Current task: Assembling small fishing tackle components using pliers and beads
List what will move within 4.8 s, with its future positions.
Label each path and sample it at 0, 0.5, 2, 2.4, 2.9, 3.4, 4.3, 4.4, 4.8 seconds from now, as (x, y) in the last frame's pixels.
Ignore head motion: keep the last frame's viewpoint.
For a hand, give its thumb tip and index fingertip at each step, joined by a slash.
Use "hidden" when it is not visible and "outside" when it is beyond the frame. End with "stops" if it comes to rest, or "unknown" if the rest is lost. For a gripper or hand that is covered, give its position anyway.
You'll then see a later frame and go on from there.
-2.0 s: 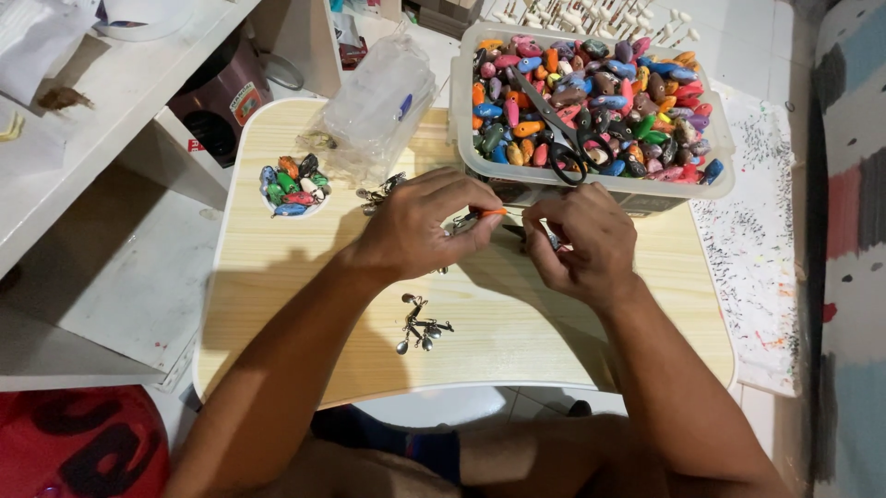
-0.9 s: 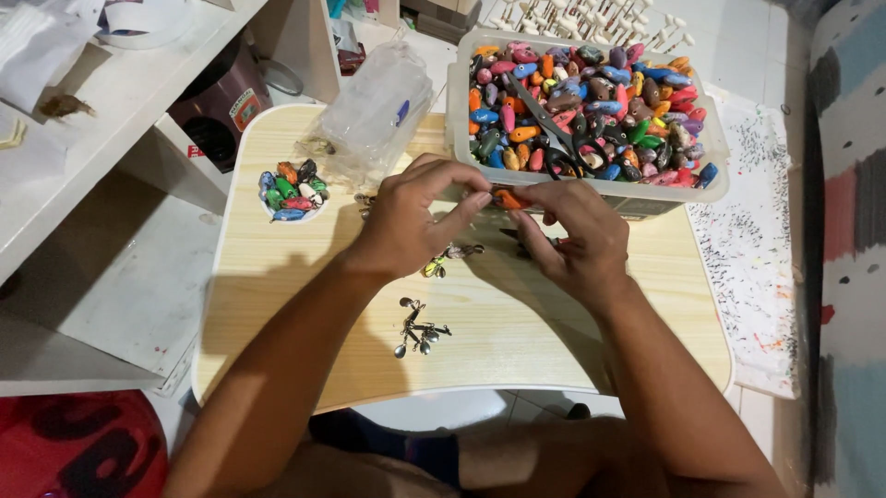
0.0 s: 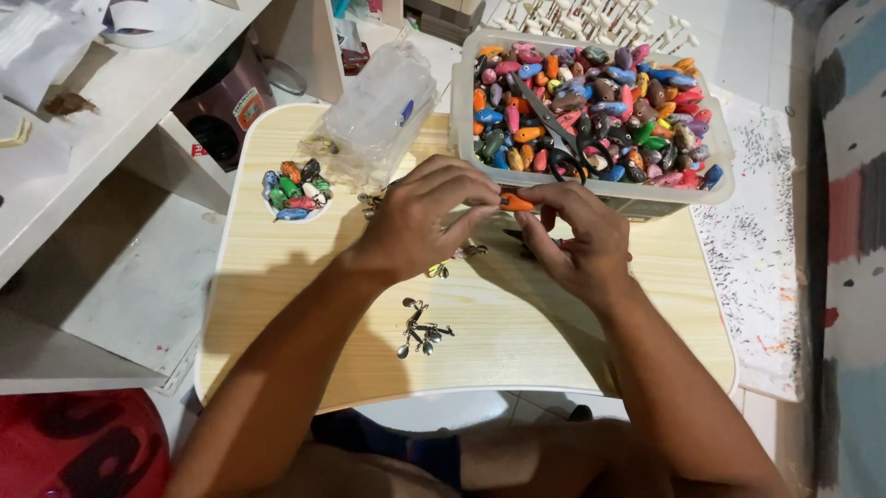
orange lure body: (515, 202) (513, 208) (502, 207) (496, 219) (493, 227) hidden hidden hidden hidden
left hand: (490, 205)/(496, 200) (492, 208)/(500, 206) (483, 198)/(502, 167) (490, 205)/(505, 204) stops
right hand: (520, 209)/(518, 189) (520, 213)/(518, 198) (521, 201)/(520, 191) (516, 208)/(512, 201) (512, 218)/(507, 212) (514, 209)/(513, 210) (519, 209)/(516, 205) stops

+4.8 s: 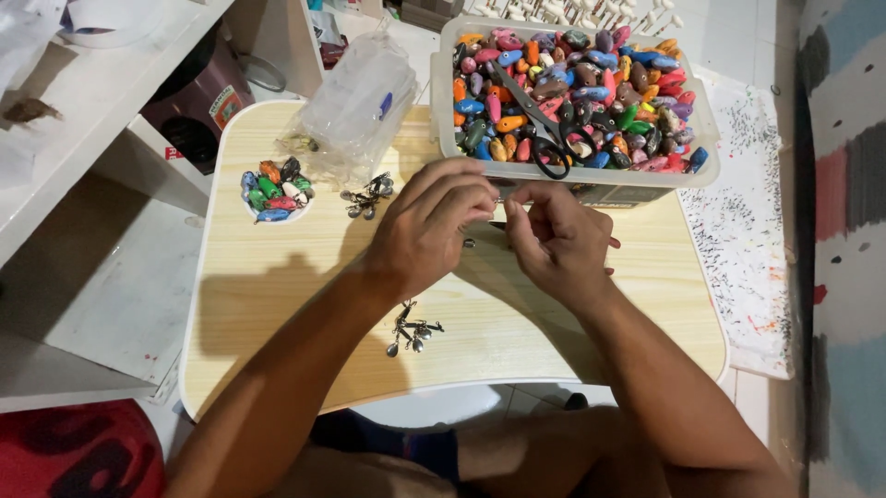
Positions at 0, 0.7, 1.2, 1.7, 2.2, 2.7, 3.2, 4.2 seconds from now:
orange lure body: hidden (481, 226) (483, 230) (480, 214) (489, 218) (492, 211) (492, 226) (474, 192)
left hand: (493, 201)/(491, 203) (491, 204)/(499, 214) (493, 210)/(498, 214) (484, 199)/(487, 203) (482, 203)/(490, 202) (489, 221)/(478, 206) (479, 239)/(471, 217) (465, 195)/(432, 181)
right hand: (511, 199)/(512, 198) (511, 206)/(506, 204) (510, 207)/(509, 203) (513, 205)/(510, 200) (519, 200)/(515, 197) (516, 197)/(509, 186) (601, 216)/(595, 209) (489, 212)/(481, 208)

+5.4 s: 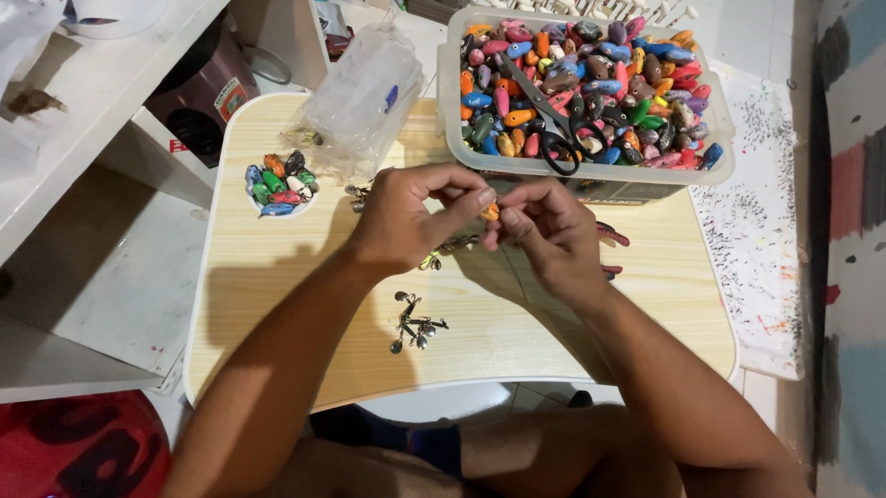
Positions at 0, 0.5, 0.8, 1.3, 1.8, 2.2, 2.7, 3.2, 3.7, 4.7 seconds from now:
orange lure body: (490, 210) (491, 211) (493, 210) (496, 196) (502, 194) (501, 195) (494, 197) (493, 198) (490, 196) (495, 204)
left hand: (486, 204)/(492, 203) (484, 197)/(485, 211) (481, 196)/(484, 211) (494, 208)/(508, 193) (491, 203)/(505, 197) (487, 201)/(499, 198) (488, 207)/(503, 196) (489, 210)/(504, 191) (486, 210)/(498, 187) (491, 218)/(504, 193)
right hand: (505, 212)/(501, 199) (500, 218)/(500, 198) (503, 218)/(503, 197) (518, 209)/(518, 188) (518, 206)/(516, 188) (521, 205)/(517, 188) (507, 213)/(512, 182) (517, 208)/(519, 184) (514, 208)/(513, 189) (503, 219)/(512, 198)

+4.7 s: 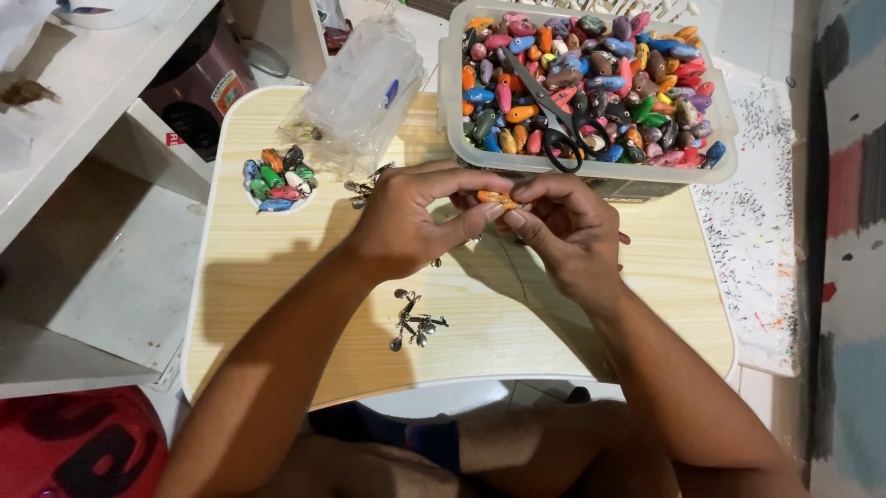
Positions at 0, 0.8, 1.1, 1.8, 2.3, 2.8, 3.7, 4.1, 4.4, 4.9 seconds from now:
orange lure body: (497, 199) (502, 196) (502, 196) (494, 185) (484, 179) (494, 187) (512, 204) (519, 210) stops
red-handled needle-nose pliers: (623, 237) (623, 237) (623, 237) (623, 237) (623, 237) (543, 229) (582, 230) (581, 237) (578, 243) (577, 245)
left hand: (494, 213)/(507, 188) (491, 194)/(507, 170) (491, 198)/(505, 173) (480, 185)/(497, 163) (488, 202)/(490, 153) (495, 206)/(507, 165) (512, 236)/(528, 198) (517, 248)/(533, 211) (518, 249)/(531, 216) (518, 249)/(529, 218)
right hand: (505, 214)/(514, 193) (502, 224)/(522, 192) (505, 225)/(526, 193) (507, 218)/(525, 196) (563, 232)/(567, 212) (567, 258)/(575, 215) (599, 254)/(587, 223) (599, 259)/(589, 231) stops

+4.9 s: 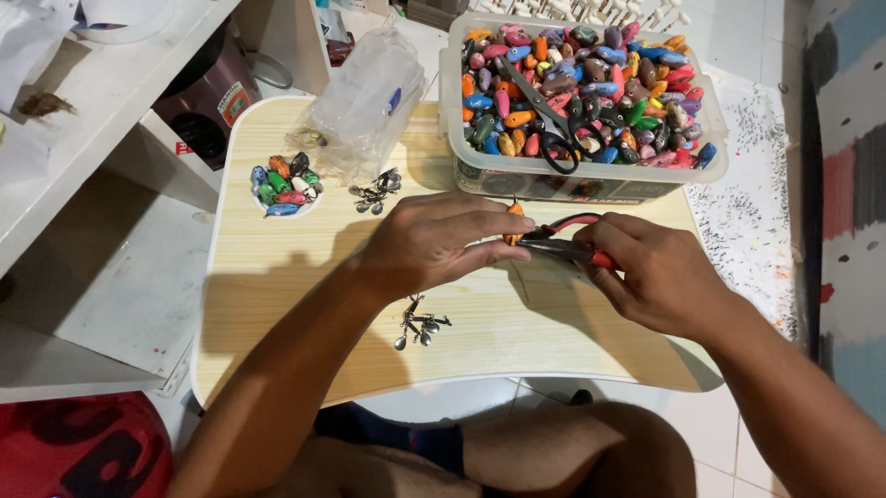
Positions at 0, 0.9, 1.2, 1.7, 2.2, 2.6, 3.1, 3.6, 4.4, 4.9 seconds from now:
orange lure body: (514, 223) (490, 197) (475, 157) (481, 174) (480, 187) (487, 196) (490, 201) (494, 200) (493, 201) (498, 191)
red-handled needle-nose pliers: (570, 250) (545, 228) (535, 215) (505, 218) (519, 216) (518, 217) (520, 219) (588, 203) stops
left hand: (514, 255)/(524, 225) (489, 220)/(499, 199) (461, 177)/(483, 151) (470, 186)/(484, 152) (474, 193)/(487, 168) (478, 202)/(492, 172) (483, 211)/(493, 184) (488, 210)/(500, 185) (486, 205)/(499, 184) (486, 198)/(495, 167)
right hand: (596, 268)/(585, 243) (564, 246)/(563, 224) (554, 243)/(556, 213) (526, 242)/(533, 212) (539, 248)/(532, 222) (534, 244)/(540, 212) (530, 247)/(537, 214) (506, 221)/(508, 193) (503, 223)/(514, 200) (512, 207)/(510, 197)

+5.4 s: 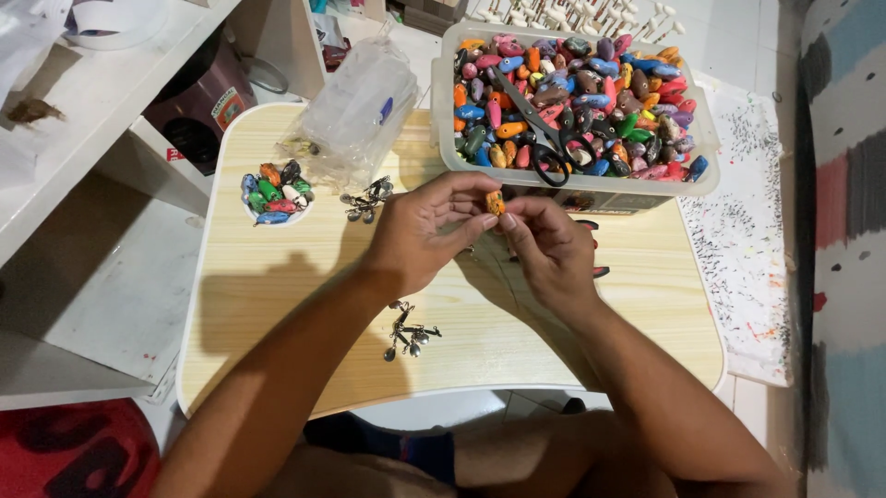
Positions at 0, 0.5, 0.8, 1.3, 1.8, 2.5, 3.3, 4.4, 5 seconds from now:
orange lure body: (494, 202) (495, 206) (498, 211) (508, 209) (506, 221) (501, 221) (505, 222) (509, 232) (496, 212)
red-handled needle-nose pliers: (587, 224) (587, 224) (587, 224) (587, 224) (587, 224) (587, 224) (587, 224) (587, 224) (531, 233)
left hand: (491, 220)/(498, 184) (498, 224)/(495, 189) (502, 226)/(500, 199) (501, 217)/(503, 187) (501, 231)/(518, 208) (497, 230)/(506, 214) (495, 233)/(509, 203) (498, 235)/(514, 208) (503, 237)/(507, 193)
right hand: (503, 219)/(499, 210) (506, 219)/(500, 210) (520, 219)/(508, 210) (523, 227)/(524, 205) (521, 234)/(527, 214) (522, 232)/(522, 212) (516, 242)/(528, 217) (506, 257)/(530, 242) (556, 255)/(557, 221)

